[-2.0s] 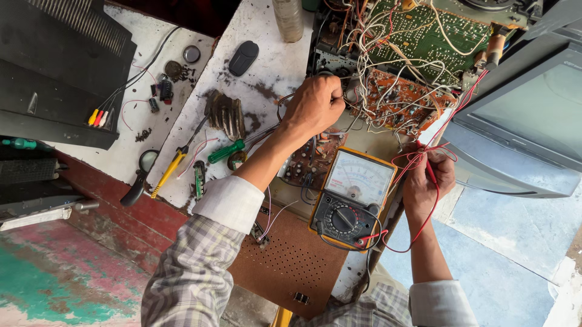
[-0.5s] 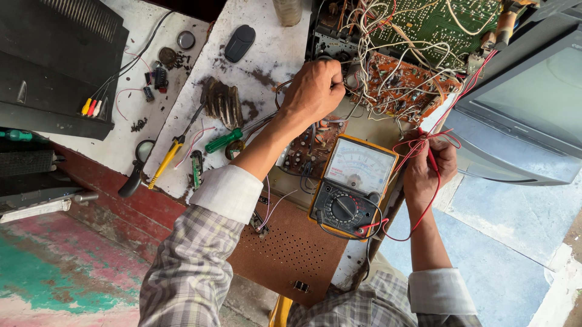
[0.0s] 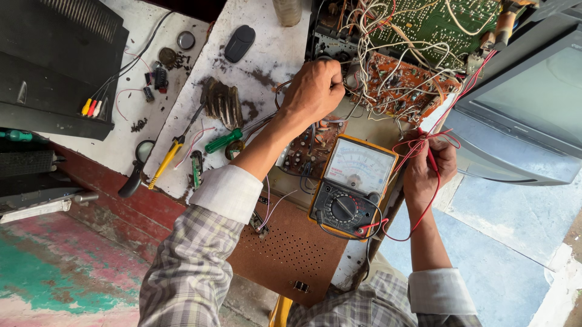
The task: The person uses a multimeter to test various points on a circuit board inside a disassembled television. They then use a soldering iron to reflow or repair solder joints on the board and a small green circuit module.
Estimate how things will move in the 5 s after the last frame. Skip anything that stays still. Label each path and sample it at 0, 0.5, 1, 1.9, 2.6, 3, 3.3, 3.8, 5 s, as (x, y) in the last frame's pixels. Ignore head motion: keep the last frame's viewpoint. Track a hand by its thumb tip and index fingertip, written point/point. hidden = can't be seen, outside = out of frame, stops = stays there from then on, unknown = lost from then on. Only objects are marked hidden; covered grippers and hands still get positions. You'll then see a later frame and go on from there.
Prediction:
yellow and black analog multimeter: (354, 187) (354, 187) (354, 187) (353, 185) (350, 248) (310, 289) (304, 270) stops
red test probe with lead: (433, 161) (432, 159) (433, 161) (388, 207) (360, 312) (336, 312) (328, 292) (335, 288) (441, 166)
thin black test lead: (305, 174) (304, 175) (303, 176) (255, 246) outside (265, 270) (274, 264) (261, 261) (336, 237)
left hand: (340, 83)/(334, 82) (339, 82)/(335, 81) (339, 83)/(334, 83) (198, 218)/(204, 211) (208, 279)/(211, 278) (259, 276)/(260, 272) (270, 267)/(272, 263) (261, 265)/(263, 263) (388, 115)/(388, 111)
right hand: (423, 138)/(425, 145) (424, 138)/(427, 146) (424, 139)/(426, 146) (306, 220)/(388, 192) (320, 287)/(395, 255) outside/(336, 295) (277, 300)/(320, 278) (277, 307)/(330, 276) (437, 141)/(436, 140)

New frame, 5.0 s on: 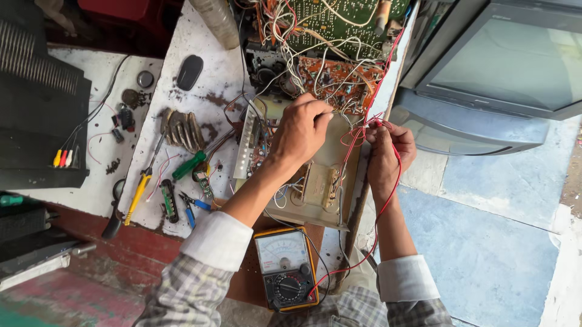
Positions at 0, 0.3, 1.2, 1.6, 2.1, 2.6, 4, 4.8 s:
red test probe with lead: (395, 151) (390, 150) (382, 151) stops
left hand: (329, 114)/(328, 110) (328, 109)/(328, 106) (333, 105)/(334, 104) (332, 101)/(332, 102) (330, 104)/(328, 105) (330, 119)/(339, 110) (329, 111)/(318, 96) (328, 110)/(317, 94)
right hand: (385, 128)/(385, 128) (380, 127)/(380, 127) (372, 131)/(373, 133) stops

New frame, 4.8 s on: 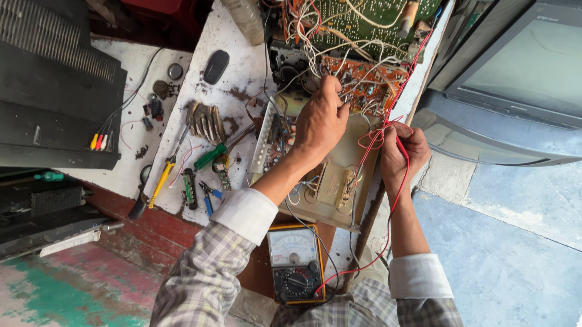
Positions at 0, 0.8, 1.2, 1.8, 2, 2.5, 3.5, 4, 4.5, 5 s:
thin black test lead: (309, 229) (315, 218) (316, 223) (308, 229) (308, 228) (308, 227) (315, 221) (313, 227) (309, 235) (313, 237)
left hand: (347, 105)/(337, 88) (351, 89)/(344, 90) (355, 92)/(346, 86) (347, 104)/(344, 91) (347, 102)/(344, 102) (343, 109)/(347, 107) (348, 112)/(341, 104) (348, 114)/(350, 103) (357, 106)/(358, 103) (371, 109)/(380, 103)

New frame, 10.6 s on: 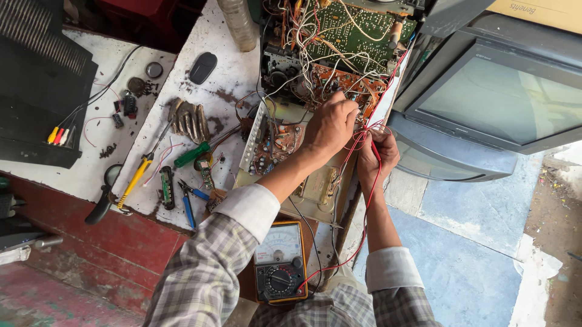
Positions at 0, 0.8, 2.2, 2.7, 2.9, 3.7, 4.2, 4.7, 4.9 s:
left hand: (356, 109)/(352, 111) (353, 109)/(350, 113) (351, 104)/(348, 99) (353, 106)/(347, 107) (349, 104)/(344, 105) (311, 90)/(310, 94) (302, 97)/(301, 98) (275, 147)/(276, 148) (273, 149)/(274, 157)

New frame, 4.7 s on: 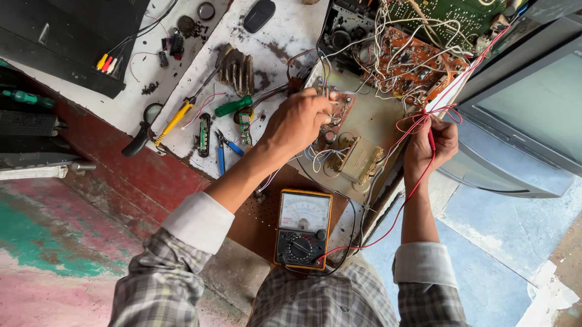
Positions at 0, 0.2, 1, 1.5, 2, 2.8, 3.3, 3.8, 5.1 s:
left hand: (323, 112)/(324, 114) (319, 115)/(318, 124) (322, 118)/(319, 126) (323, 123)/(321, 127) (330, 107)/(327, 111) (335, 113)/(333, 113) (322, 114)/(320, 121) (331, 114)/(328, 115) (325, 120)/(323, 122)

